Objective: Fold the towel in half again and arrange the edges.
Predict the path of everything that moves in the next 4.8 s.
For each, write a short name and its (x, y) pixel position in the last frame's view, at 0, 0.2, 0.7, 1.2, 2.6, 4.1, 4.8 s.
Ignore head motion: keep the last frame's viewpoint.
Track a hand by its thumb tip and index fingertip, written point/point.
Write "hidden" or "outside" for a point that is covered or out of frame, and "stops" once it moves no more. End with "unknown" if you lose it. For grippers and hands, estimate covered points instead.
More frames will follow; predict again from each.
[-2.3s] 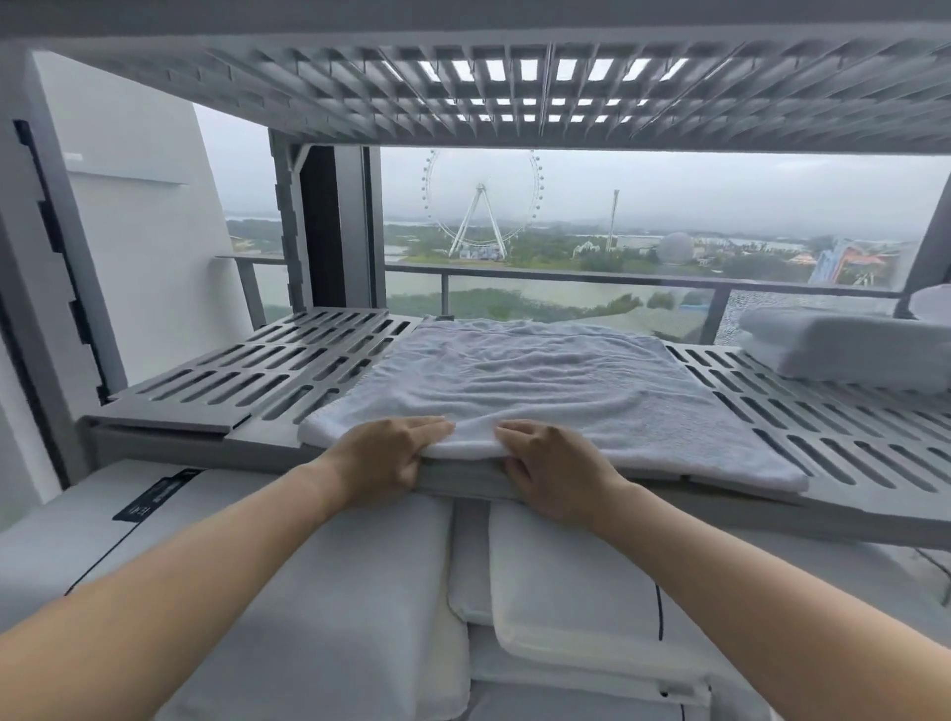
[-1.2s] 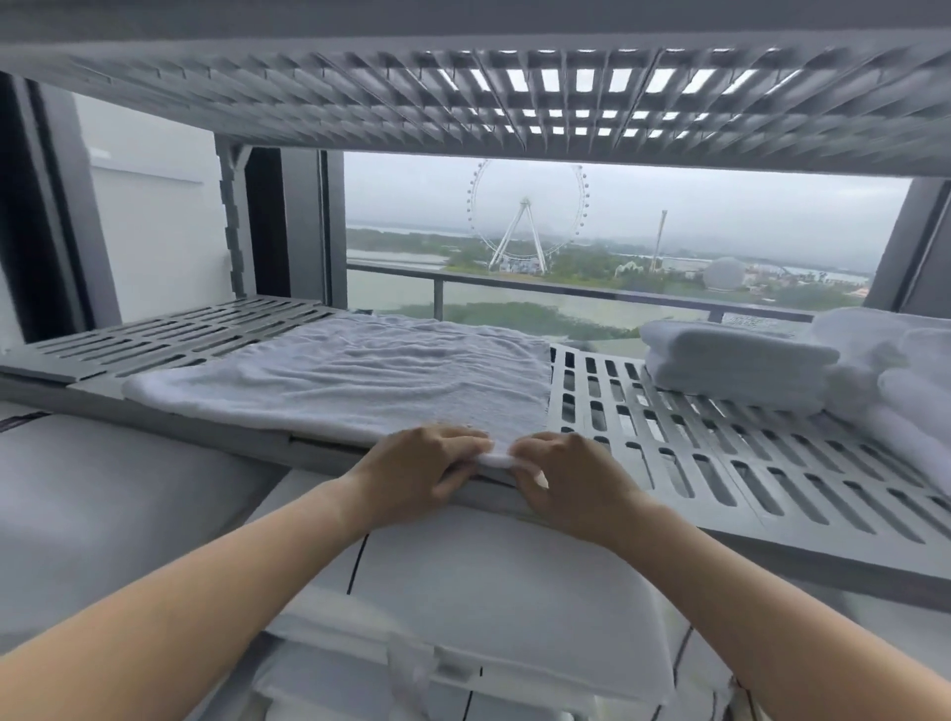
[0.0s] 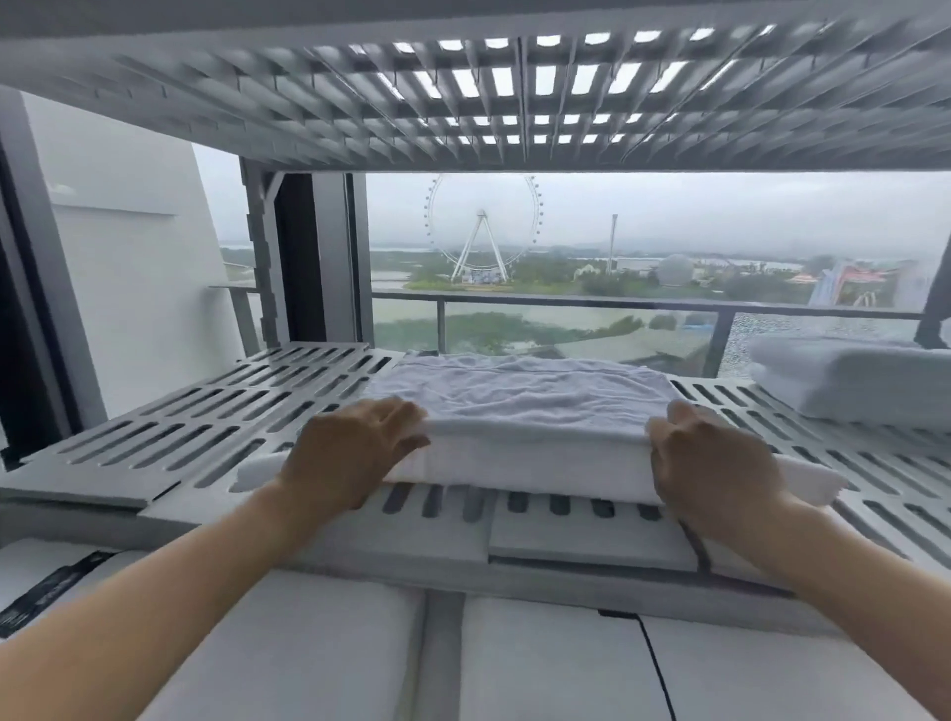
white towel: (528, 424) (527, 413) (524, 409) (522, 429) (517, 429) (551, 426) (527, 424)
left hand: (419, 452)/(414, 422) (443, 404)/(419, 394) (459, 381)/(454, 381) (458, 415)/(443, 416) (521, 452)/(531, 421) (504, 437)/(502, 415) (420, 424)/(429, 397)
right hand: (657, 437)/(659, 446) (645, 397)/(650, 410) (609, 377)/(608, 390) (601, 403)/(624, 420) (592, 448)/(576, 428) (503, 423)/(495, 409) (450, 423)/(460, 402)

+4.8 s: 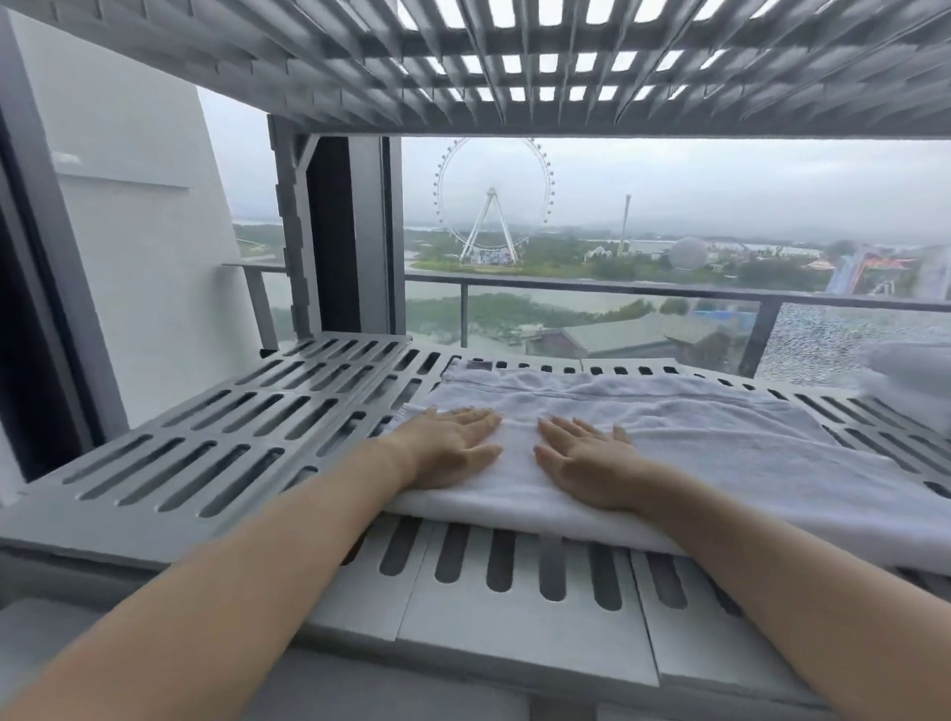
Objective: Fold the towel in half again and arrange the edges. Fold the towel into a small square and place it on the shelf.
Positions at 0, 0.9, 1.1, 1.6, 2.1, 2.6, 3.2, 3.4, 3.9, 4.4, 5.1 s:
white towel: (632, 449) (606, 459) (620, 461) (629, 461) (607, 469) (607, 456) (623, 459) (634, 465) (655, 497) (663, 514) (633, 448)
left hand: (500, 446)/(503, 410) (523, 413)/(507, 422) (575, 408)/(557, 419) (565, 411)/(560, 418) (572, 373)/(571, 361) (565, 369)/(550, 362) (551, 383)/(544, 363) (519, 388)/(540, 388) (479, 459)/(510, 459) (522, 529)/(522, 513) (541, 457)/(570, 426)
right hand: (535, 444)/(538, 415) (698, 414)/(718, 437) (698, 407)/(736, 442) (701, 386)/(725, 414) (664, 378)/(655, 366) (663, 377)/(673, 365) (719, 391)/(730, 378) (781, 410)/(742, 399) (858, 482)/(796, 460) (815, 527)/(777, 507) (776, 470)/(735, 438)

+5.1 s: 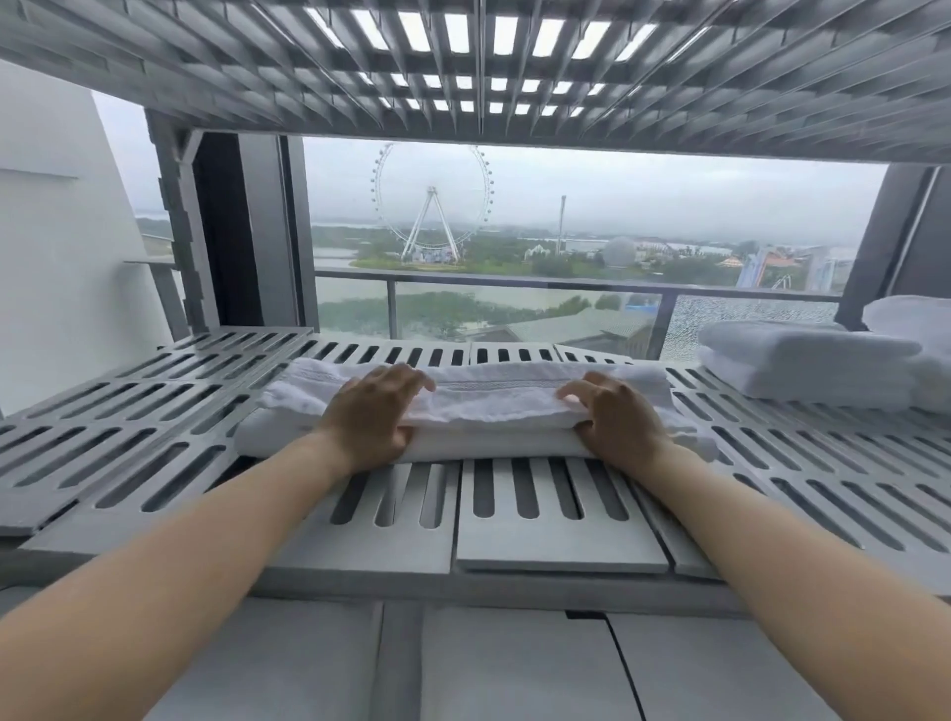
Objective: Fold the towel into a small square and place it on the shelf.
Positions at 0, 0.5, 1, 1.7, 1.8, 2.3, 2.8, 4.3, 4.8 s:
white towel: (478, 410) (469, 410) (485, 413) (527, 412) (533, 413) (533, 413) (531, 412) (518, 413) (530, 414)
left hand: (400, 422)/(425, 394) (430, 430)/(437, 417) (503, 435)/(502, 417) (660, 434)/(646, 416) (675, 436)/(660, 419) (680, 421)/(659, 418) (689, 393)/(665, 402) (707, 432)/(683, 420) (700, 435)/(681, 420)
right hand: (588, 420)/(562, 398) (589, 423)/(548, 388) (584, 427)/(558, 393) (679, 438)/(668, 417) (687, 441)/(673, 410) (681, 399)/(666, 363) (662, 383)/(655, 366) (661, 400)/(671, 388) (685, 411)/(686, 411)

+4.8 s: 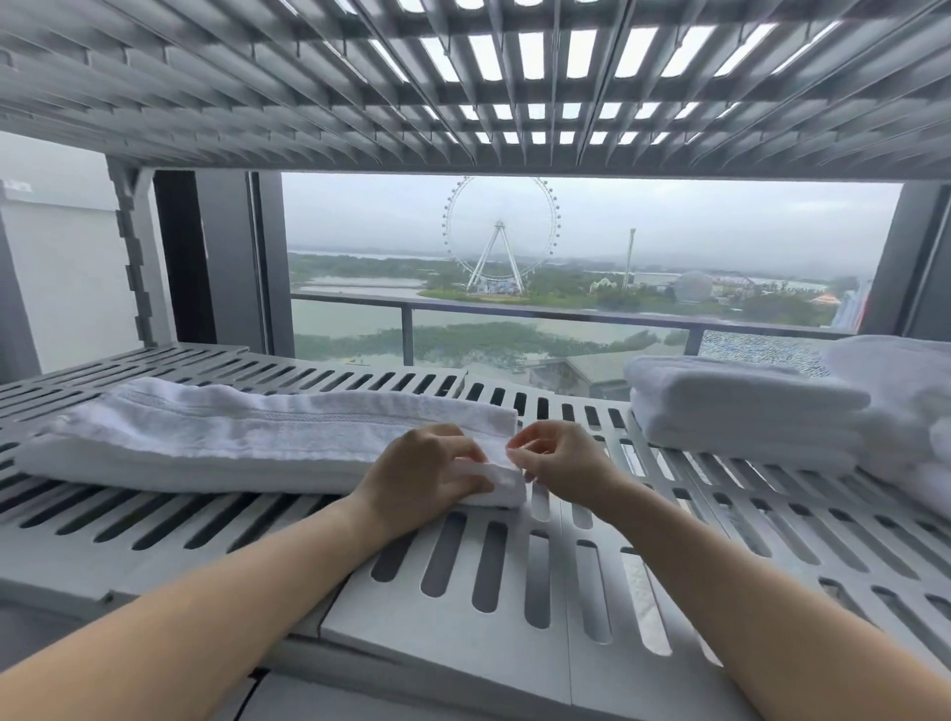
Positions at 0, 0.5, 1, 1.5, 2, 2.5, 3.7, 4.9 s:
white towel: (290, 440) (285, 441) (286, 443) (290, 439) (301, 442) (288, 447) (284, 441) (211, 436)
left hand: (494, 480)/(485, 462) (477, 464)/(469, 458) (479, 474)/(475, 465) (485, 429)/(471, 421) (502, 487)/(486, 474) (409, 441)/(416, 412) (130, 405)/(159, 407) (94, 428)/(114, 405)
right hand: (505, 452)/(508, 453) (491, 455)/(496, 464) (495, 475)/(503, 465) (514, 414)/(505, 398) (525, 426)/(506, 414) (439, 437)/(450, 412) (175, 420)/(198, 401) (72, 421)/(103, 454)

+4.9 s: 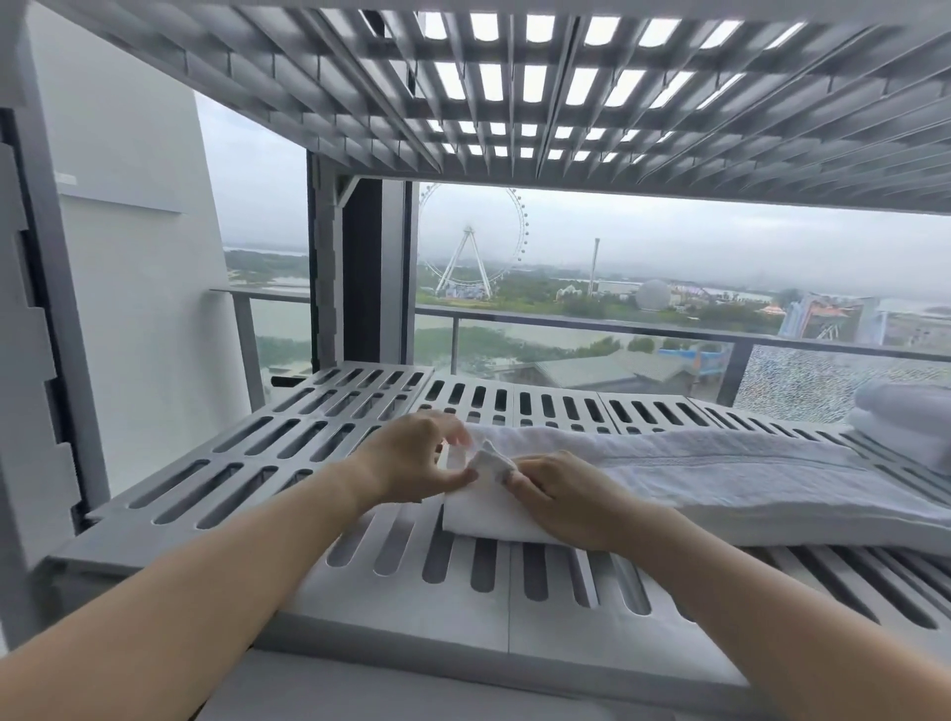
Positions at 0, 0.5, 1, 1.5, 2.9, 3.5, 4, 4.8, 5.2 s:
white towel: (691, 488) (685, 486) (684, 484) (681, 485) (644, 488) (650, 490) (650, 492) (714, 498) (702, 495)
left hand: (479, 474)/(471, 446) (480, 467)/(477, 461) (471, 448)/(457, 433) (462, 433)/(479, 433) (622, 423)/(593, 427) (589, 446)/(551, 429) (613, 472)/(594, 432) (474, 529)/(518, 478) (473, 472)/(441, 434)
right hand: (499, 470)/(523, 505) (487, 445)/(529, 492) (481, 453)/(508, 500) (464, 472)/(466, 470) (707, 429)/(713, 441) (720, 425)/(737, 448) (725, 461)/(705, 434) (565, 558)/(552, 472) (506, 489)/(511, 499)

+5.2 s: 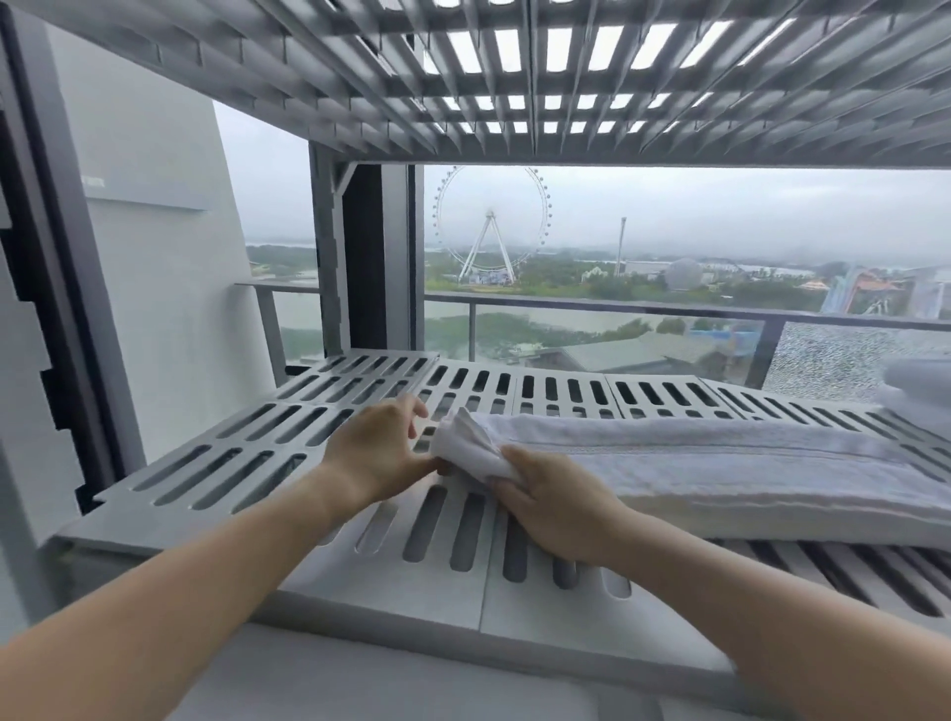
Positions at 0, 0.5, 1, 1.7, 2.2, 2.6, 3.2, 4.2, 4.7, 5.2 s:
white towel: (691, 476) (682, 471) (743, 469) (811, 459) (837, 460) (858, 469) (835, 471) (797, 472) (742, 450) (741, 448)
left hand: (459, 455)/(429, 418) (471, 442)/(462, 440) (643, 392)/(669, 369) (845, 463)/(844, 406) (756, 457)/(786, 408) (775, 439)/(783, 408) (736, 445)/(729, 385) (700, 475)/(716, 425) (682, 469)/(722, 419) (686, 375)/(697, 374)
right hand: (489, 471)/(495, 481) (586, 455)/(578, 421) (680, 473)/(656, 451) (874, 480)/(859, 402) (871, 420)/(854, 377) (914, 469)/(875, 388) (887, 400)/(852, 395) (861, 475)/(835, 468) (837, 447)/(790, 430) (756, 378)/(734, 389)

